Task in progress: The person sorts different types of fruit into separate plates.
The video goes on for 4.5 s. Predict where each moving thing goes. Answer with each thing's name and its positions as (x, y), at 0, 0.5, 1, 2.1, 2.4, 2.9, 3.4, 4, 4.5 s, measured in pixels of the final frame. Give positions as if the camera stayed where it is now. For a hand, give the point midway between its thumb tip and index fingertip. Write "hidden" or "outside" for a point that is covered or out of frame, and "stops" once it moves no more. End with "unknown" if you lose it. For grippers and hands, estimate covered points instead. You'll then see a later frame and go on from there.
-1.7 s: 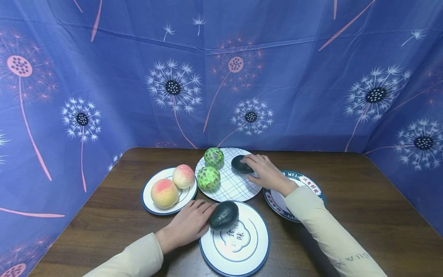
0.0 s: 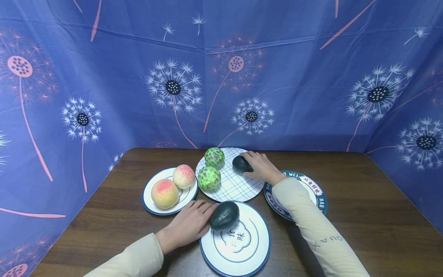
dark green avocado: (244, 164) (245, 164) (248, 164) (249, 179) (249, 183) (250, 190) (252, 198) (253, 210) (251, 223)
right hand: (246, 165) (248, 164) (251, 165) (252, 180) (252, 185) (253, 192) (254, 202) (256, 215) (256, 229)

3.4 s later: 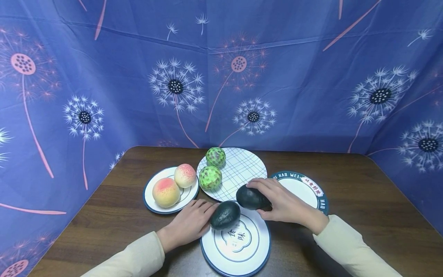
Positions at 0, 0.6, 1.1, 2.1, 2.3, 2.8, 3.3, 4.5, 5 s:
dark green avocado: (253, 199) (255, 210) (253, 222) (247, 241) (245, 242) (245, 243) (244, 242) (245, 246) (245, 246)
right hand: (256, 202) (258, 215) (257, 229) (250, 249) (248, 249) (247, 249) (249, 247) (257, 241) (267, 230)

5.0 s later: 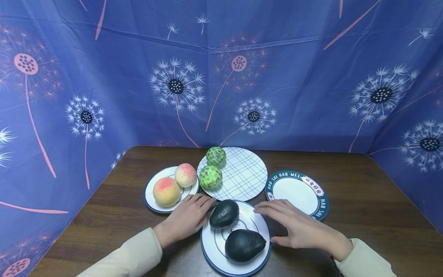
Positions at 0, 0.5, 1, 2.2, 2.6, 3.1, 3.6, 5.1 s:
green custard apple: (210, 177) (210, 177) (210, 177) (212, 178) (212, 177) (212, 177) (213, 178) (246, 172)
left hand: (216, 210) (214, 196) (214, 181) (219, 179) (219, 179) (219, 179) (220, 180) (252, 176)
right hand: (267, 229) (283, 206) (301, 196) (326, 195) stops

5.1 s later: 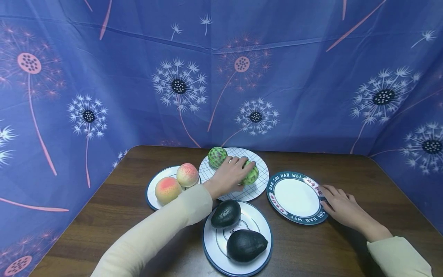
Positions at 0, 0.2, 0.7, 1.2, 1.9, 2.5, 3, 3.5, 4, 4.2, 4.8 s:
green custard apple: (248, 172) (253, 173) (268, 174) (280, 177) (287, 185) (286, 187) stops
left hand: (255, 177) (260, 176) (275, 178) (287, 182) (295, 189) (294, 191) (295, 191) (294, 190) (287, 184) (280, 179) (256, 170)

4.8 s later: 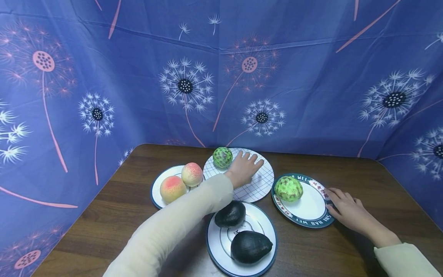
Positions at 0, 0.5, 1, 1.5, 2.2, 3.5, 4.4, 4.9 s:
green custard apple: (222, 158) (222, 158) (222, 158) (223, 158) (223, 158) (224, 157) (227, 155) (234, 156)
left hand: (261, 171) (244, 162) (235, 157) (233, 156) (232, 156) (230, 158) (233, 156) (243, 158)

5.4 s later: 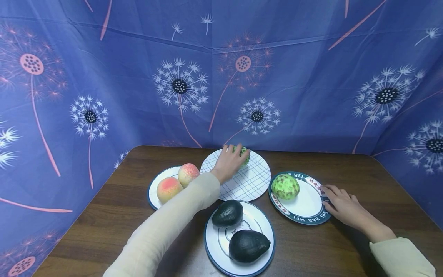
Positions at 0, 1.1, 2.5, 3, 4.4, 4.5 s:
green custard apple: (240, 157) (272, 160) (311, 178) (318, 195) (314, 207) (314, 207)
left hand: (249, 159) (281, 164) (321, 186) (329, 201) (324, 214) (324, 214)

